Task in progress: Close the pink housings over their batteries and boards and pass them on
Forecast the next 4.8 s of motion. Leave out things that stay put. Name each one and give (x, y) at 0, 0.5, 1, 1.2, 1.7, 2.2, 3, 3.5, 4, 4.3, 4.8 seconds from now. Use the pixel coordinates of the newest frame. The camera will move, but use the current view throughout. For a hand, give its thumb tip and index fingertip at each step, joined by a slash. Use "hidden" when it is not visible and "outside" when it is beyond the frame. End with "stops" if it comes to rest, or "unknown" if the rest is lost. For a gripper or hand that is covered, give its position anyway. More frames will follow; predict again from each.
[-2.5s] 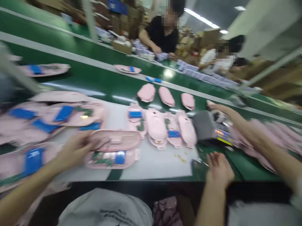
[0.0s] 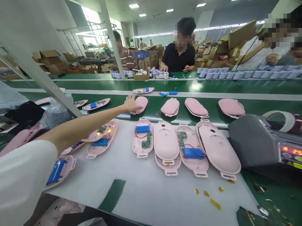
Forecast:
pink housing base with battery and board: (139, 107) (132, 112) stops
pink housing lid: (139, 104) (132, 108) stops
pink housing base with battery and board: (143, 137) (125, 160) (125, 182) (117, 188) (100, 180) (96, 194) stops
pink housing lid: hidden hidden hidden outside (116, 178) (107, 182) (100, 172) (98, 186) (92, 171) (92, 170) (76, 183)
left hand: (146, 108)/(144, 104) (111, 157)/(111, 150) (122, 167)/(124, 154) (111, 168)/(109, 164) (96, 169)/(96, 173) (77, 168)/(77, 174) (74, 171)/(79, 174) (63, 175)/(63, 178) (87, 167)/(91, 161) (77, 177)/(85, 161) (62, 175)/(70, 173)

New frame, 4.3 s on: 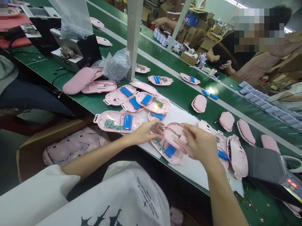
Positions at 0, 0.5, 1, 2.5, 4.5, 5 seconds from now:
pink housing base with battery and board: (168, 150) (168, 150) (168, 150) (168, 150) (201, 104) (202, 107)
pink housing lid: (176, 137) (173, 142) (167, 132) (169, 134) (203, 101) (202, 104)
pink housing base with battery and board: (160, 80) (160, 80) (160, 80) (160, 80) (160, 80) (184, 92)
left hand: (162, 136)/(164, 127) (162, 133)/(165, 133) (166, 134)/(163, 124) (166, 130)/(161, 123) (209, 107)/(200, 100) (187, 91)/(190, 85)
right hand: (186, 130)/(180, 126) (182, 135)/(176, 131) (175, 129)/(171, 126) (284, 190)/(281, 196) unknown

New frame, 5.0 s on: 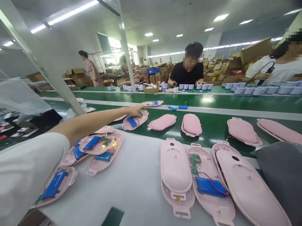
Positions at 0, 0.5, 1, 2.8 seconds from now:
pink housing base with battery and board: (135, 120) (97, 210) outside (114, 218)
pink housing lid: hidden hidden outside (113, 189)
left hand: (141, 117)/(144, 111) (105, 175)/(116, 161) (73, 214)/(85, 219) (105, 191)/(115, 176)

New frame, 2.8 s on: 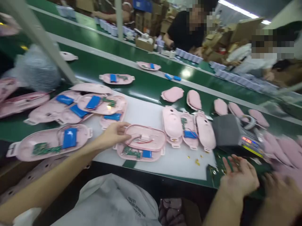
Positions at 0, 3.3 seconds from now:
pink housing lid: (144, 137) (169, 96)
pink housing base with battery and board: (117, 78) (129, 146)
left hand: (131, 139)/(130, 130) (116, 128)/(117, 127)
right hand: (237, 150)/(226, 149) (185, 176)/(182, 168)

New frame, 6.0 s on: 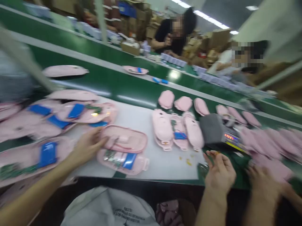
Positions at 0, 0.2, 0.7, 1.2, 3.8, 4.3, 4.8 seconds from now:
pink housing lid: (124, 139) (112, 140) (110, 139) (109, 141) (150, 96) stops
pink housing base with battery and board: (162, 126) (162, 126) (162, 126) (162, 126) (127, 151) (136, 158) (125, 157)
left hand: (108, 137)/(107, 131) (106, 137)/(109, 132) (101, 141)/(108, 134) (103, 141)/(109, 136) (108, 167)/(125, 160) (126, 172)/(136, 164) (115, 163)/(115, 167)
right hand: (203, 144)/(198, 146) (124, 139)/(125, 141) (106, 137)/(110, 139) (102, 138)/(109, 141) unknown

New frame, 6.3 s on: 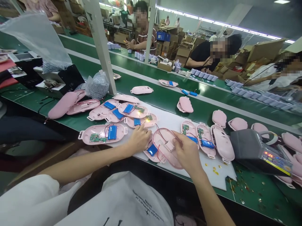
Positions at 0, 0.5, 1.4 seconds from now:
pink housing lid: (168, 147) (167, 143) (150, 134)
left hand: (150, 138)/(148, 137) (147, 134)/(147, 137) (144, 134)/(145, 135)
right hand: (175, 139)/(169, 132) (172, 136)/(164, 130) (156, 128)/(150, 126)

